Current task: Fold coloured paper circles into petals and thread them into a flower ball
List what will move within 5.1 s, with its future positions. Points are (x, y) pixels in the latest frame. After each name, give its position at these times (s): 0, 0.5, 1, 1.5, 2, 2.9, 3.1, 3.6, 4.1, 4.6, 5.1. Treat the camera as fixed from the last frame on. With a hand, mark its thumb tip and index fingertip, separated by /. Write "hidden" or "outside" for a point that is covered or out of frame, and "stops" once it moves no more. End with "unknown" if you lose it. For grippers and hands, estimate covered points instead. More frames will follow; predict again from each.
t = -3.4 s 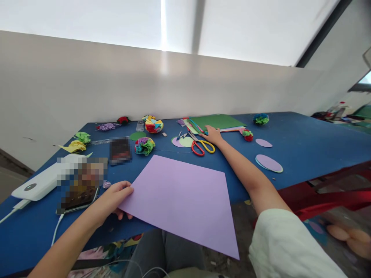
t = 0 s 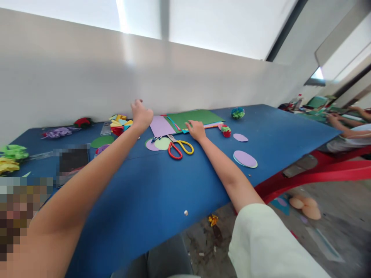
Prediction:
stack of coloured paper circles: (245, 159) (239, 156) (230, 163) (199, 169) (202, 173) (199, 176) stops
light blue paper circle: hidden hidden hidden (209, 199) (209, 191) (192, 218) (186, 220) (186, 220) (186, 220) (181, 220) (175, 220)
left hand: (148, 112)/(143, 102) (149, 174)/(154, 159) (146, 213)/(154, 192) (176, 206)/(177, 185) (197, 188)/(194, 171) (195, 189)/(192, 172) (194, 189)/(192, 173) (194, 189)/(192, 174) (194, 190)/(192, 176) (194, 189)/(188, 172) (190, 187)/(187, 170)
right hand: (186, 127)/(188, 122) (235, 146)/(240, 147) (216, 158)/(224, 160) (214, 158)/(219, 151) (214, 169)/(213, 166) (215, 163)/(209, 161) (216, 158)/(209, 158) (199, 162)/(203, 159) (195, 166)/(202, 172) (195, 173)/(199, 171) (191, 177)/(191, 175)

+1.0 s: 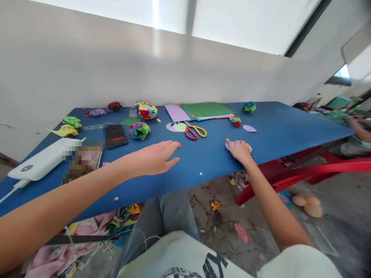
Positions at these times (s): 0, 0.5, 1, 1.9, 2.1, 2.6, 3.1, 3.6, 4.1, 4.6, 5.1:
stack of coloured paper circles: (238, 147) (210, 150) (213, 152) (210, 153) (210, 153) (210, 153) (211, 153) (210, 153) (209, 152) (192, 145) (173, 148)
light blue paper circle: hidden (224, 147) (225, 144) (216, 149) (212, 150) (212, 150) (212, 150) (209, 151) (205, 151) (201, 152) (198, 169)
left hand: (179, 159)/(181, 151) (195, 165)/(195, 153) (210, 159)/(207, 147) (208, 159)/(206, 148) (208, 158)/(206, 148) (208, 158)/(206, 149) (208, 159)/(206, 151) (207, 160)/(203, 148) (204, 158)/(202, 146) (190, 148)/(191, 145) (170, 149)/(172, 147)
right hand: (226, 140)/(233, 145) (225, 139)/(229, 135) (224, 148)/(223, 147) (226, 141)/(220, 141) (227, 137)/(220, 139) (212, 140)/(215, 140) (209, 143)/(213, 150) (209, 148)/(211, 148) (205, 150)/(205, 150) (207, 160)/(207, 144) (217, 177)/(207, 170)

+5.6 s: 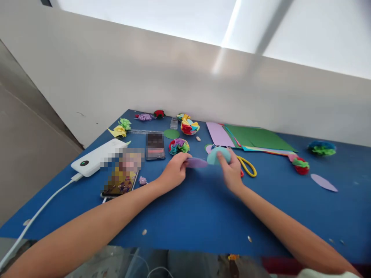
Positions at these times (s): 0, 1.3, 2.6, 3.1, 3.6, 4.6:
stack of coloured paper circles: (196, 162) (186, 168) (193, 173) (199, 164) (211, 153) (222, 146)
light blue paper circle: (218, 156) (200, 175) (196, 184) (196, 174) (209, 160) (220, 151)
left hand: (187, 163)/(194, 162) (186, 150)/(196, 155) (199, 175)/(195, 177) (194, 164)/(194, 166) (190, 170)/(193, 169) (190, 171)/(194, 170)
right hand: (218, 154)/(215, 151) (182, 196)/(187, 160) (188, 182)/(192, 158) (204, 159)/(203, 162) (214, 149)/(220, 158) (227, 142)/(229, 151)

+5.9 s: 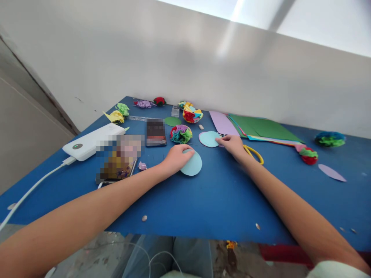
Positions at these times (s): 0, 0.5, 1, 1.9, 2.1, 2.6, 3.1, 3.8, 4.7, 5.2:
left hand: (195, 152)/(196, 154) (194, 151)/(195, 154) (193, 151)/(194, 154) (189, 153)/(194, 151) (189, 155)/(193, 148) (181, 189)/(190, 181) (181, 189)/(188, 173) (184, 181)/(186, 169) (179, 167)/(177, 163) (177, 167)/(176, 164)
right hand: (216, 139)/(219, 143) (222, 136)/(223, 143) (227, 132)/(223, 136) (200, 177)/(195, 172) (198, 179)/(195, 172) (199, 174)/(195, 174) (193, 163)/(195, 165) (187, 166)/(192, 160) (200, 159)/(195, 157) (203, 161)/(195, 157)

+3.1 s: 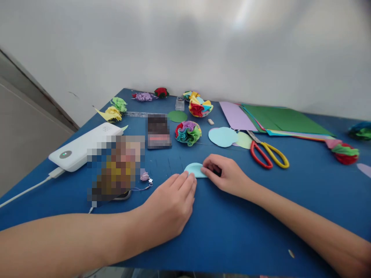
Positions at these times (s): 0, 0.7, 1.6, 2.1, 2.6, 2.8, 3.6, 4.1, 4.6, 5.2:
left hand: (192, 204)/(199, 183) (194, 195)/(196, 178) (188, 178)/(185, 170) (186, 177)/(184, 171) (189, 179)/(191, 179) (189, 181)/(192, 182) (194, 191)/(205, 177) (191, 193)/(199, 183) (192, 194)/(201, 181) (195, 197)/(200, 185)
right hand: (204, 170)/(206, 171) (197, 173)/(202, 165) (213, 165)/(206, 162) (216, 167)/(206, 162) (210, 177)/(206, 174) (208, 187)/(204, 180) (211, 182)/(204, 177) (212, 186)/(205, 183) (212, 188)/(207, 187) (210, 187)/(203, 183)

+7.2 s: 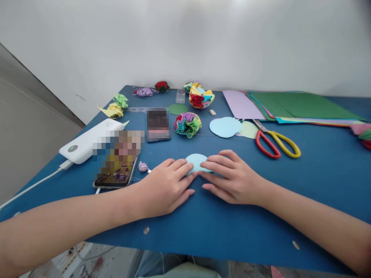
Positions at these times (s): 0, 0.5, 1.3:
light blue paper circle: (197, 163) (197, 164) (202, 169)
left hand: (192, 191)/(199, 175) (191, 186)/(192, 181) (185, 186)/(206, 170)
right hand: (208, 185)/(201, 176) (211, 171)/(209, 163) (218, 167)/(214, 175)

